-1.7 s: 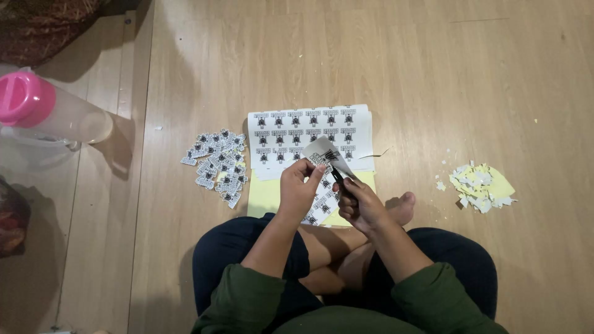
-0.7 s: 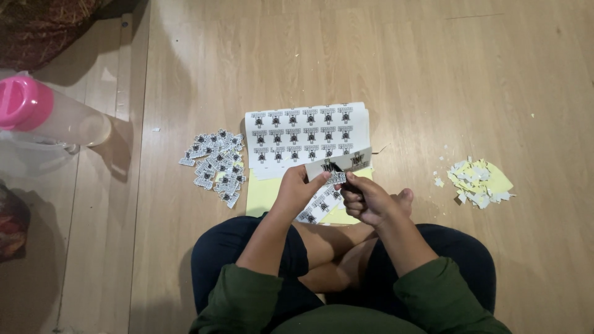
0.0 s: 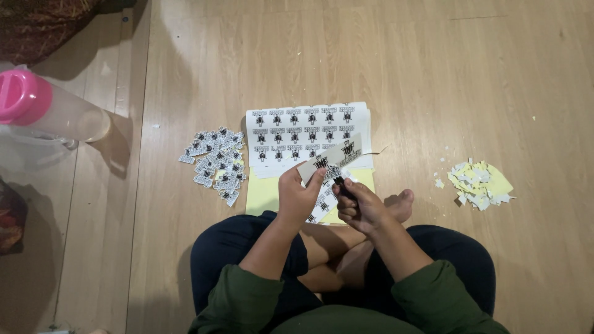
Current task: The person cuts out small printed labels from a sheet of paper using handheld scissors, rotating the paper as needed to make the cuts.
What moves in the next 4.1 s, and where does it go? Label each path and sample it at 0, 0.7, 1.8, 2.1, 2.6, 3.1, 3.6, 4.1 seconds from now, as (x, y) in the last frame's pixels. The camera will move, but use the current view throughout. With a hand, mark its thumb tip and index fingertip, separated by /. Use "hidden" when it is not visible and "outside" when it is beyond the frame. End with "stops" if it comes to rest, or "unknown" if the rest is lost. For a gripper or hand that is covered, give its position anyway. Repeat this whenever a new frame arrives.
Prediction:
left hand: (322, 169)/(321, 185) (325, 170)/(322, 191) (325, 173)/(319, 194) (324, 172)/(320, 192) (323, 172)/(321, 191) (326, 173)/(323, 192) (335, 174)/(319, 163) (330, 181)/(313, 194)
right hand: (348, 178)/(339, 191) (348, 180)/(337, 191) (346, 180)/(335, 192) (345, 181)/(334, 192) (346, 181)/(335, 193) (347, 181)/(335, 193) (344, 181)/(349, 198) (344, 184)/(348, 197)

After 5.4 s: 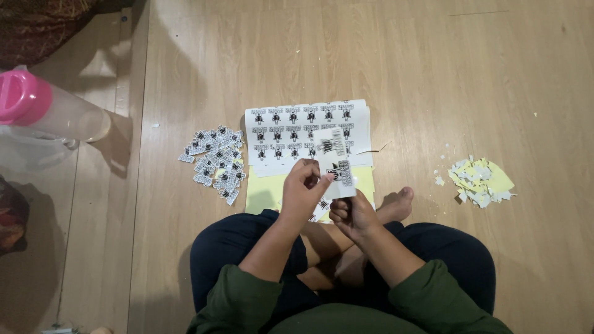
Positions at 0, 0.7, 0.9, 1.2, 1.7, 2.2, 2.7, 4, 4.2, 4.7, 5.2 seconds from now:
printed label strip piece: (334, 163) (329, 168) (329, 168) (329, 168) (329, 168) (329, 169) (330, 170) (335, 172) (335, 174) (337, 175) (332, 182)
left hand: (331, 172)/(319, 186) (316, 165)/(307, 184) (316, 165)/(307, 185) (316, 165)/(308, 185) (317, 167)/(307, 185) (316, 167)/(307, 185) (317, 168)/(308, 184) (323, 173)/(318, 188) (322, 171)/(317, 187) (324, 173)/(318, 188) (329, 175)/(318, 187)
right hand: (346, 186)/(347, 196) (340, 185)/(328, 196) (341, 184)/(328, 196) (341, 185)/(328, 196) (340, 185)/(328, 195) (339, 185)/(328, 195) (340, 185)/(329, 196) (345, 187)/(348, 203) stops

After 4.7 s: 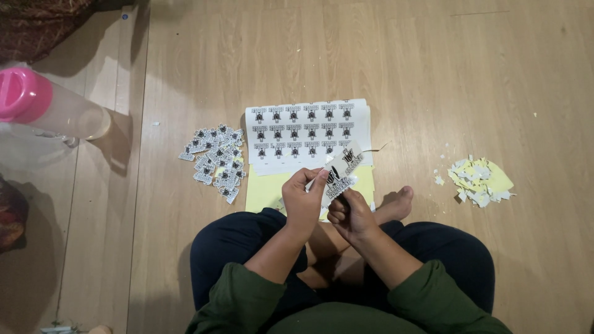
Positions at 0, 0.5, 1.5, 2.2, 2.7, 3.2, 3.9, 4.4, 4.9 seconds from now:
small black scissors: (340, 190) (340, 183) (350, 173) (348, 162) (334, 169) (329, 172) (334, 176) stops
printed label strip piece: (338, 174) (333, 181) (322, 172) (327, 163) (307, 152) (304, 155) (307, 155) stops
left hand: (325, 172)/(319, 187) (330, 174)/(319, 186) (330, 173)/(316, 177) (329, 162)/(318, 173) (315, 156)/(317, 168) (312, 160)/(317, 169) (318, 157)/(317, 171) (321, 162)/(313, 180) (323, 165)/(315, 180)
right hand: (344, 185)/(350, 201) (348, 181)/(349, 198) (364, 164)/(340, 171) (338, 172)/(342, 175) (339, 171)/(330, 183) (336, 178)/(331, 187) (342, 177)/(338, 191) stops

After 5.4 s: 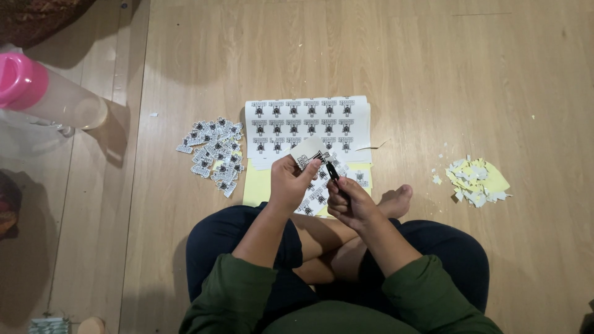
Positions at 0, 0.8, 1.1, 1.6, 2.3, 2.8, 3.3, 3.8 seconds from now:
left hand: (319, 160)/(314, 172) (321, 161)/(312, 177) (321, 161)/(313, 177) (320, 161)/(314, 177) (323, 158)/(322, 174) (329, 156)/(321, 173) (328, 155)/(319, 173) (317, 156)/(312, 151)

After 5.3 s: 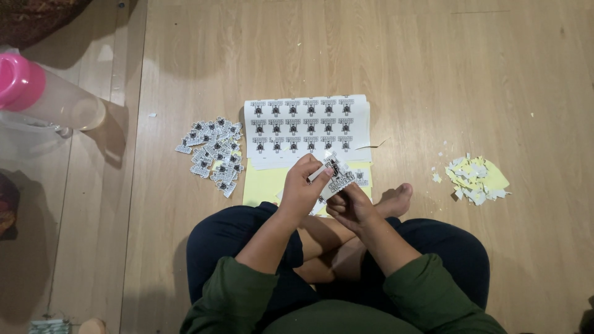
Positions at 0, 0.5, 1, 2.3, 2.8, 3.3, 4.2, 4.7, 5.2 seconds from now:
small black scissors: (340, 181) (340, 178) (339, 177) (338, 176) (338, 177) (338, 177) (335, 169) stops

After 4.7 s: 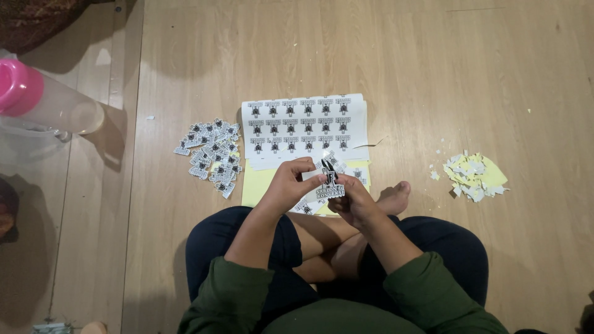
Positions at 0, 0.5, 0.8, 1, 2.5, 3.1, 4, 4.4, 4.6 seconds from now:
small black scissors: (330, 169) (330, 169) (330, 170) (335, 167) (360, 159) (332, 174) stops
printed label strip piece: (325, 183) (326, 184) (326, 185) (324, 187) (327, 169) (312, 156) (314, 159) stops
left hand: (326, 178)/(313, 191) (327, 179)/(314, 190) (328, 181)/(315, 191) (327, 182)/(314, 193) (331, 176)/(328, 168) (316, 158)/(314, 177) (317, 164)/(318, 181) stops
right hand: (340, 177)/(335, 188) (340, 177)/(337, 189) (339, 178)/(333, 187) (345, 172)/(337, 183) (347, 165)/(353, 173) (341, 171)/(332, 187) stops

